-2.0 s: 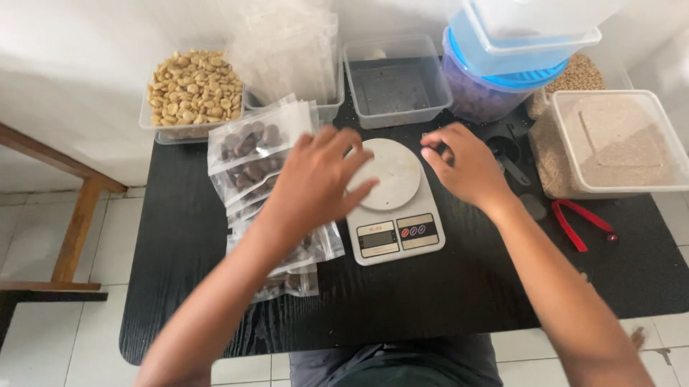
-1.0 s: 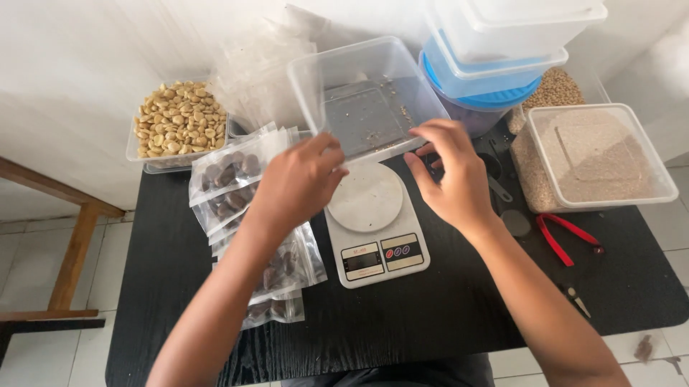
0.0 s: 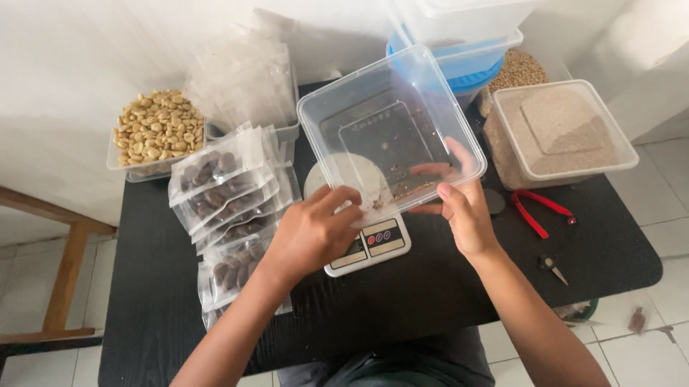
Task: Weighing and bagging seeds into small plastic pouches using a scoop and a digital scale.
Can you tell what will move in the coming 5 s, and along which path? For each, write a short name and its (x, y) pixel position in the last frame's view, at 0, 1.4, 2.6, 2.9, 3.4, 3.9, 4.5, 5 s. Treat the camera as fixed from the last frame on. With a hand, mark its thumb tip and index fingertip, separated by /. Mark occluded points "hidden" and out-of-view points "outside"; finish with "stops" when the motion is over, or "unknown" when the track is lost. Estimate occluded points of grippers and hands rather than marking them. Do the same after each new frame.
empty clear plastic container: (390, 134) (476, 175) (376, 166) (396, 191) (407, 177) (378, 133) (335, 103) (349, 111)
square tub of brown seeds: (557, 137) (542, 136) (467, 233) (486, 242) (473, 254) (463, 203) stops
clear square plastic lid: (564, 129) (552, 129) (472, 231) (491, 242) (476, 253) (466, 201) stops
left hand: (356, 219)/(355, 221) (435, 236)/(425, 235) (344, 264)/(327, 273) (356, 268)/(340, 277) (368, 253)/(352, 261) (368, 212)/(351, 227) (371, 152)/(361, 157) (375, 161)/(368, 162)
right hand: (443, 186)/(448, 140) (597, 118)/(593, 147) (529, 222)/(508, 244) (550, 234)/(524, 247) (535, 249)/(513, 257) (516, 191)/(534, 203) (390, 168)/(413, 156) (398, 165)/(405, 155)

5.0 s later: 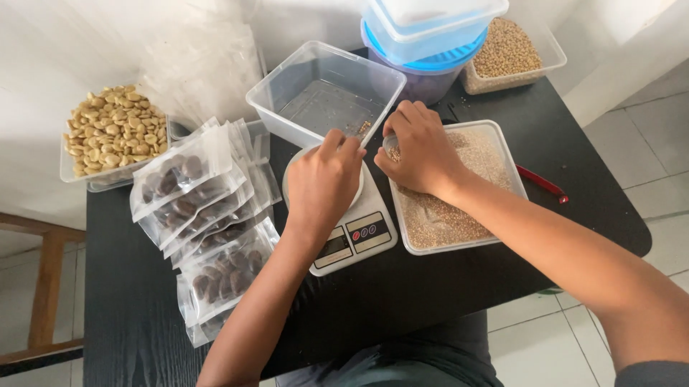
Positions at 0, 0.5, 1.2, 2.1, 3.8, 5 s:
empty clear plastic container: (326, 97) (325, 96) (319, 92) (345, 88) (333, 136) (484, 104)
clear square plastic lid: (460, 187) (458, 186) (457, 187) (453, 185) (591, 161) (532, 143)
left hand: (359, 150)/(352, 152) (356, 151)/(352, 151) (350, 148)/(347, 146) (383, 174)/(357, 157) (362, 181)/(335, 198) (433, 205)/(431, 183)
right hand: (384, 151)/(391, 140) (384, 152)/(390, 138) (384, 156)/(385, 142) (368, 196)/(395, 188) outside/(675, 166) (500, 177)/(528, 125)

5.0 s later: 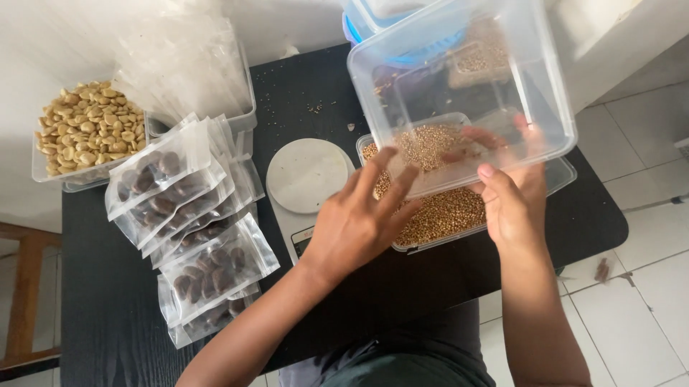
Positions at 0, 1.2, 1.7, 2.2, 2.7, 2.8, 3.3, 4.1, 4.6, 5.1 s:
empty clear plastic container: (461, 97) (459, 137) (479, 128) (483, 141) (563, 94) (538, 105) (463, 122) (424, 124) (330, 94) (275, 78)
clear square plastic lid: (549, 175) (549, 175) (549, 175) (549, 175) (549, 175) (549, 175) (547, 168) (569, 147) (589, 26) (259, 68)
left hand: (412, 198)/(410, 176) (421, 259)/(396, 240) (406, 241)/(398, 249) (428, 266)/(396, 239) (430, 206)/(413, 192) (436, 201)/(417, 157) (416, 145)/(364, 98) (363, 131)/(318, 81) (218, 88)/(199, 37) (150, 93)/(148, 41)
right hand: (477, 169)/(504, 118) (471, 193)/(534, 144) (468, 214)/(544, 156) (477, 213)/(561, 165) (545, 179)/(573, 137) (566, 182)/(556, 137) (595, 155)/(578, 157) (571, 177)/(572, 184) (571, 85)/(567, 102) (392, 108)/(360, 122)

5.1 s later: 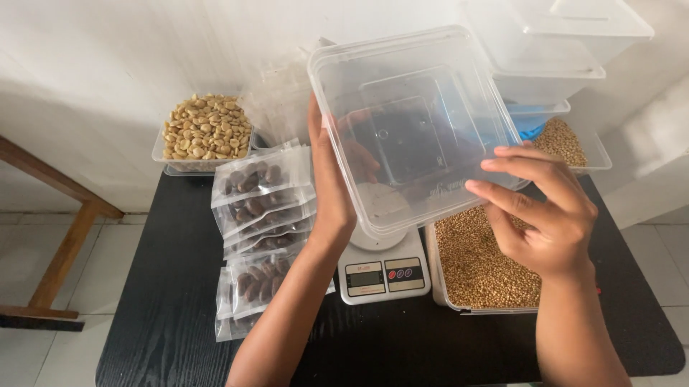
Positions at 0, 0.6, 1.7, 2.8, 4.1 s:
empty clear plastic container: (409, 134) (408, 139) (416, 133) (439, 154) (463, 117)
clear square plastic lid: (415, 127) (409, 130) (418, 129) (436, 147) (471, 101)
left hand: (327, 125)/(317, 86) (311, 130)/(319, 90) (338, 118)/(334, 81) (353, 122)/(380, 122) (342, 128)/(381, 138)
right hand: (496, 180)/(471, 184) (478, 187)/(476, 184) (473, 218)/(502, 160) (540, 184)/(502, 138) (475, 224)/(469, 169)

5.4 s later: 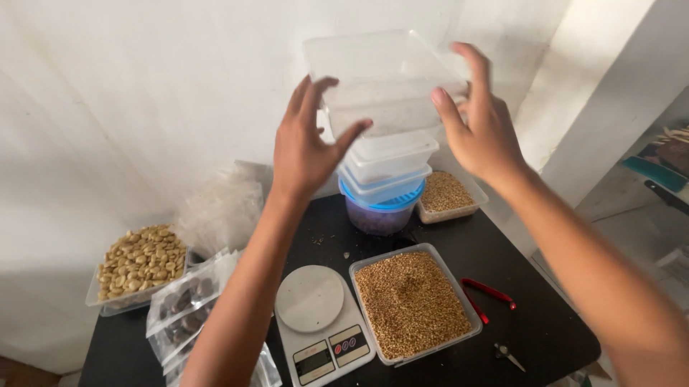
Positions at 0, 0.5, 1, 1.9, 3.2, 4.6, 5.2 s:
empty clear plastic container: (385, 88) (382, 91) (391, 93) hidden (409, 106) stops
clear square plastic lid: (382, 67) (385, 71) (396, 74) hidden hidden hidden hidden
empty clear zip pouch: hidden hidden hidden hidden hidden (306, 259) (310, 272)
left hand: (370, 125)/(337, 89) (383, 112)/(353, 78) (382, 125)/(359, 79) (408, 365)/(377, 298) (203, 230)/(193, 212) (334, 280)/(306, 225) (326, 302)/(312, 238)
right hand: (435, 94)/(450, 59) (432, 86)/(429, 77) (440, 89)/(444, 74) (399, 286)/(397, 284) (245, 213)/(234, 196) (333, 251)/(323, 246) (332, 266)/(316, 247)

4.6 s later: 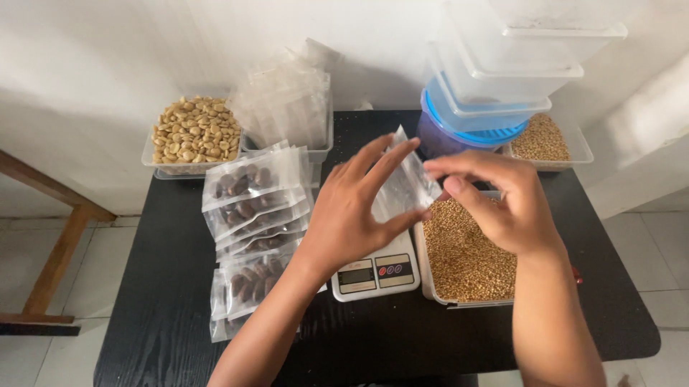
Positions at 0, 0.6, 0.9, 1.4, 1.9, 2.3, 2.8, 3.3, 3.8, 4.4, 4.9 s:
empty clear zip pouch: (403, 183) (406, 200) (406, 207) (408, 213) (395, 220) (394, 217) (396, 215) (399, 230) (411, 248) (384, 252) (387, 260)
left hand: (428, 216)/(414, 141) (420, 239)/(417, 160) (417, 245)/(416, 163) (412, 250)/(415, 164) (409, 252)/(420, 172) (406, 254)/(414, 202) (410, 251)/(412, 195) (406, 243)/(421, 172) (406, 208)/(411, 200) (401, 208)/(407, 219) (398, 221)/(407, 227)
right hand: (445, 182)/(427, 172) (432, 199)/(421, 172) (427, 201)/(426, 183) (420, 204)/(425, 187) (440, 203)/(436, 208) (440, 209)/(436, 213) (452, 198)/(432, 202) (445, 207)/(440, 209) (434, 210)/(436, 214) (420, 226)/(417, 218) (421, 233)/(427, 229)

